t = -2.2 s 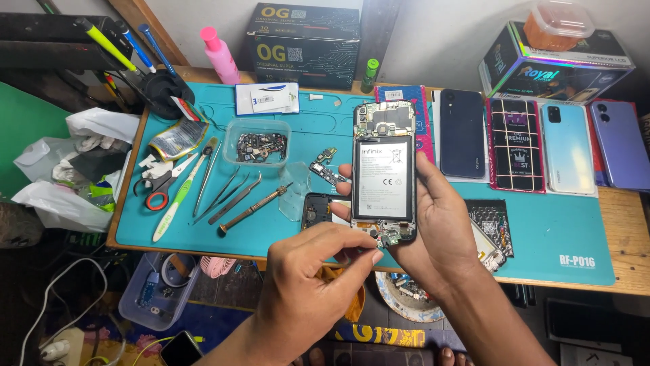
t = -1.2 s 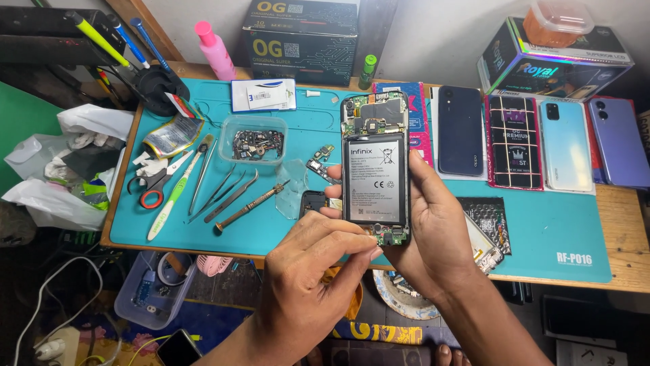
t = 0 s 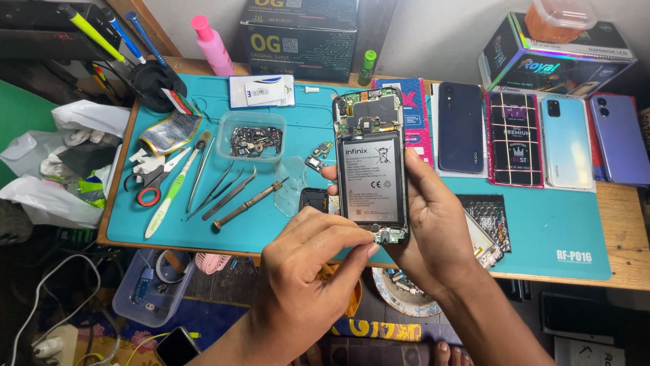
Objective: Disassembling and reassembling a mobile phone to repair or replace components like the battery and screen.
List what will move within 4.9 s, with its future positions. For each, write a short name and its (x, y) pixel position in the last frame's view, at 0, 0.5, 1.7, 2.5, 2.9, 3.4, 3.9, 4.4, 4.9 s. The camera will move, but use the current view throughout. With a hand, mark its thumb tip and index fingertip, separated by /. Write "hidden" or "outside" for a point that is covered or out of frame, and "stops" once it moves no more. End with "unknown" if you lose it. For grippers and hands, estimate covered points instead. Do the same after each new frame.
opened Infinix phone with exposed battery: (371, 166) (374, 166) (362, 176) (347, 168) (348, 162) (355, 153) (355, 154) (365, 161) (366, 203)
left hand: (368, 250)/(370, 244) (373, 253)/(376, 246) (363, 237)/(369, 228) (347, 222)/(347, 219) (333, 215)/(335, 211) (341, 236)/(313, 181) (343, 230)/(316, 178) (291, 190)/(266, 153) (290, 176)/(297, 164)
right hand: (413, 152)/(357, 136) (418, 150)/(359, 132) (398, 161)/(351, 143) (385, 197)/(357, 146) (380, 240)/(362, 135) (376, 237)/(366, 130) (377, 231)/(372, 130) (451, 141)/(382, 139) (385, 222)/(368, 175)

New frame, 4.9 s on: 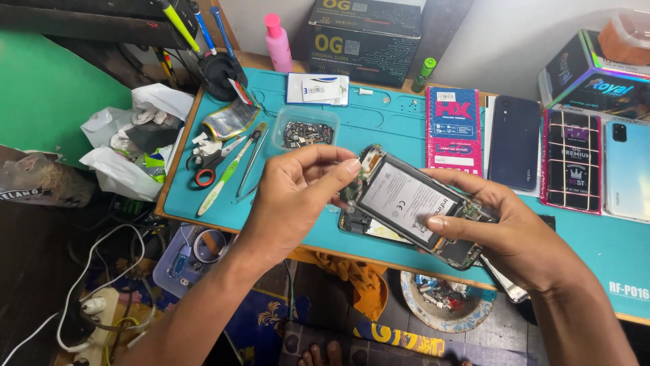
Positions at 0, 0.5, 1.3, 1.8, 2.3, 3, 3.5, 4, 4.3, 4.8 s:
opened Infinix phone with exposed battery: (418, 206) (403, 242) (406, 248) (406, 245) (406, 246) (406, 247) (405, 244) (401, 247) (400, 247) (405, 247)
left hand: (352, 171)/(357, 161) (371, 200)/(376, 192) (379, 214)/(381, 207) (375, 217)/(384, 203) (374, 212)/(379, 205) (374, 211)/(380, 206) (375, 213)/(380, 206) (379, 213)/(374, 205) (379, 213)/(378, 206) (364, 210)/(384, 196)
right hand: (435, 227)/(419, 180) (400, 226)/(398, 197) (401, 207)/(388, 205) (399, 208)/(386, 200) (400, 210)/(387, 206) (396, 221)/(385, 201) (396, 217)/(386, 202) (398, 218)/(385, 205) (398, 218)/(386, 204) (406, 215)/(394, 194)

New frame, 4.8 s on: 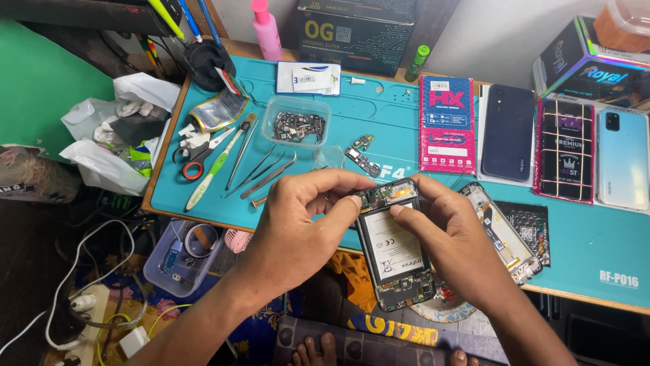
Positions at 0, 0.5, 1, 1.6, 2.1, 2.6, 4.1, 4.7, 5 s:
left hand: (353, 208)/(373, 192) (361, 220)/(378, 190) (359, 213)/(377, 193) (362, 212)/(376, 191) (368, 212)/(380, 190) (369, 204)/(381, 185) stops
right hand: (397, 210)/(384, 189) (386, 210)/(384, 196) (383, 210)/(383, 198) (382, 209)/(383, 198) (384, 207)/(387, 198) (387, 202)/(387, 191) (388, 208)/(393, 200) (396, 204)/(394, 192) (396, 203)/(391, 190)

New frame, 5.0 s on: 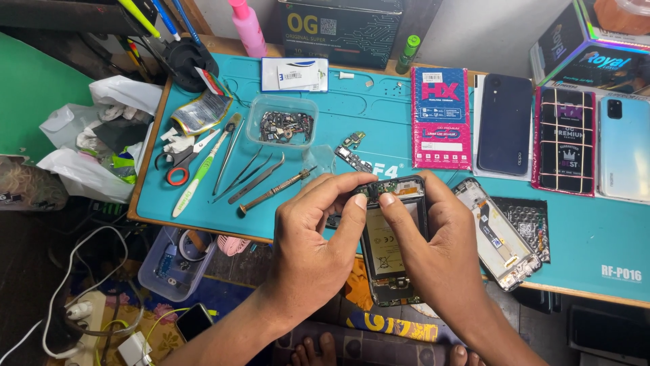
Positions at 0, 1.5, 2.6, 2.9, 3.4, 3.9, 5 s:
left hand: (362, 204)/(373, 183) (367, 211)/(364, 203) (364, 205)/(362, 196) (364, 207)/(369, 184) (364, 211)/(368, 191) (361, 207)/(373, 186) (352, 213)/(367, 195)
right hand: (386, 202)/(382, 188) (391, 200)/(390, 184) (390, 201)/(391, 193) (392, 201)/(392, 193) (387, 208)/(390, 201) (394, 199)/(390, 188) (394, 203)/(383, 182)

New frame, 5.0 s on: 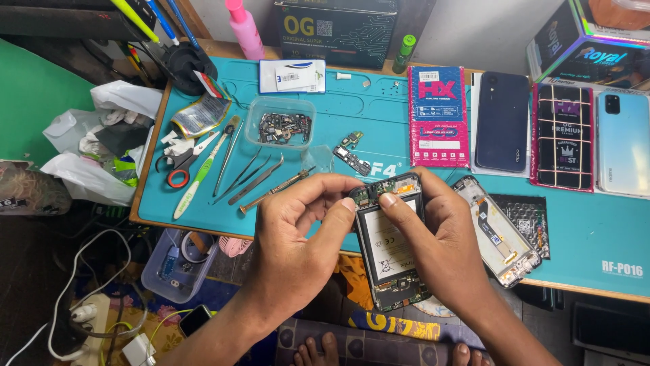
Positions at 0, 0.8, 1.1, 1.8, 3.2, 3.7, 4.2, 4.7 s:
opened Infinix phone with exposed battery: (394, 242) (388, 244) (385, 243) (388, 244) (396, 183) (408, 170) (415, 175) (417, 176)
left hand: (347, 212)/(362, 193) (361, 212)/(369, 200) (355, 210)/(362, 202) (351, 213)/(358, 201) (313, 181)/(325, 176) (346, 217)/(343, 205) (357, 226)/(351, 212) (358, 229)/(354, 214)
right hand: (389, 201)/(379, 180) (386, 212)/(373, 196) (376, 216)/(369, 204) (369, 221)/(363, 211) (504, 127)/(417, 145) (470, 152)/(458, 131) (468, 151)/(466, 132) (471, 153)/(469, 134)

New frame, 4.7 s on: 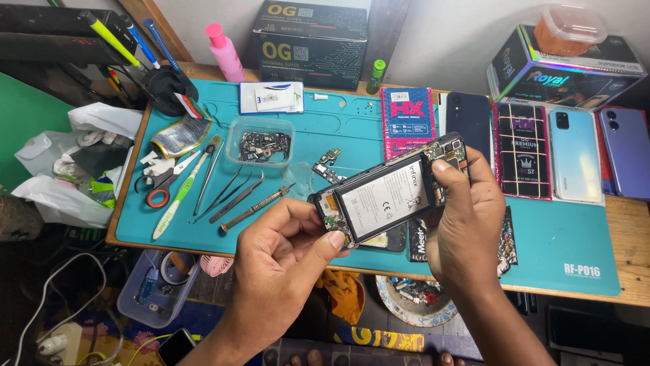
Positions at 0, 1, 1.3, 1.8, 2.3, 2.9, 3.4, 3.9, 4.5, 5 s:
opened Infinix phone with exposed battery: (391, 192) (393, 195) (395, 194) (392, 195) (353, 216) (341, 231) (338, 232) (360, 228) (365, 228) (366, 227)
left hand: (337, 245)/(333, 231) (336, 247)/(332, 233) (338, 250)/(334, 234) (336, 248)/(332, 234) (322, 210)/(326, 177) (316, 212)/(319, 190) (314, 212)/(320, 193) (332, 223)/(335, 196) (341, 229)/(343, 201) (341, 229)/(339, 201)
right hand: (441, 169)/(439, 151) (438, 173)/(444, 155) (439, 173)/(448, 158) (436, 174)/(445, 155) (368, 221)/(377, 160) (350, 243)/(356, 177) (345, 248)/(354, 178) (369, 221)/(377, 171) (365, 219)/(377, 177) (364, 215)/(374, 178)

